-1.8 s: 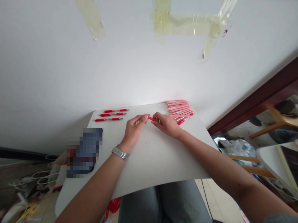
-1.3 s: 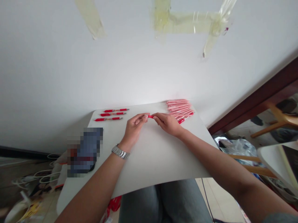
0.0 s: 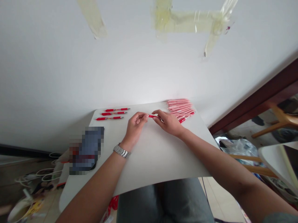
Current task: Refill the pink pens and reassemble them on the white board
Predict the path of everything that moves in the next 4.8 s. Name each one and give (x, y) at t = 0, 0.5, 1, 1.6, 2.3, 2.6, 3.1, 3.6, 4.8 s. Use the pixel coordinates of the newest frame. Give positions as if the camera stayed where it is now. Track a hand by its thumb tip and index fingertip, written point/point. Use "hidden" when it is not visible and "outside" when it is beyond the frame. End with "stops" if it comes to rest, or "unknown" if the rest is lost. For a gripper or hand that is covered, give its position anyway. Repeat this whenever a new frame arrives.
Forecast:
silver pen tip cone: hidden hidden hidden (147, 117) (141, 114) (139, 114) (140, 118) (139, 118) hidden
left hand: (148, 116)/(148, 117) (149, 116)/(149, 114) (148, 116)/(148, 116) (148, 116)/(146, 117) (140, 112)/(139, 115) (140, 114)/(138, 114) (139, 119)/(140, 119) (139, 119)/(140, 118) (141, 113)/(142, 113)

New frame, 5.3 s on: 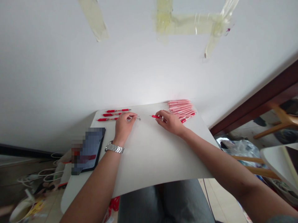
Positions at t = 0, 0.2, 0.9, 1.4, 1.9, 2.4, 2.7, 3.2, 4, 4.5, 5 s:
red rubber pen grip: (155, 116) (155, 117) (155, 117) (154, 118) (151, 119) (150, 117) (142, 114) (132, 114) (136, 118) (137, 119) hidden
left hand: (136, 116)/(137, 116) (137, 117)/(138, 117) (136, 116)/(138, 116) (144, 116)/(145, 114) (152, 121)/(152, 118) (149, 118)/(148, 116) (141, 113)/(141, 112) (132, 112)/(130, 110) (136, 116)/(136, 116) (135, 113)/(137, 111) (148, 118)/(150, 116)

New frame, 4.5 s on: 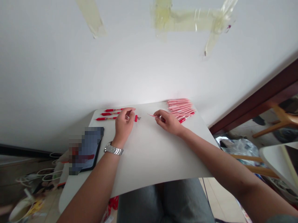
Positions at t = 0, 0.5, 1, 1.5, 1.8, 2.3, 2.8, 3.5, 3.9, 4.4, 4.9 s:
clear pen barrel tube: (152, 116) (150, 116) (148, 116) (148, 116) (149, 117) (148, 116) (149, 116) (149, 115) (149, 116) (149, 115) (139, 112)
left hand: (134, 112)/(136, 110) (147, 117)/(149, 115) (145, 116)/(148, 114) (146, 116)/(150, 116) (146, 115)/(148, 114) (145, 115)/(148, 113) (146, 115)/(148, 112) (147, 116)/(148, 113) (147, 116)/(148, 114) (146, 115)/(147, 114) (141, 112)/(141, 112)
right hand: (157, 120)/(155, 118) (153, 121)/(151, 119) (153, 120)/(151, 124) (153, 121)/(153, 126) (152, 121)/(152, 122) (154, 119)/(153, 122) (154, 117)/(152, 120) (154, 118)/(151, 117) (153, 120)/(154, 118) (154, 118)/(153, 118) (155, 120)/(156, 118)

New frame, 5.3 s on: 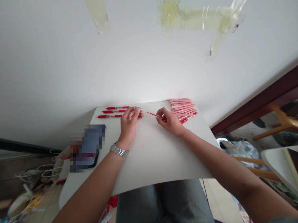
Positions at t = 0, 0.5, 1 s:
clear pen barrel tube: (139, 110) (133, 110) (129, 112)
left hand: (139, 109)/(139, 110) (129, 106)/(129, 109) (134, 109)/(129, 104)

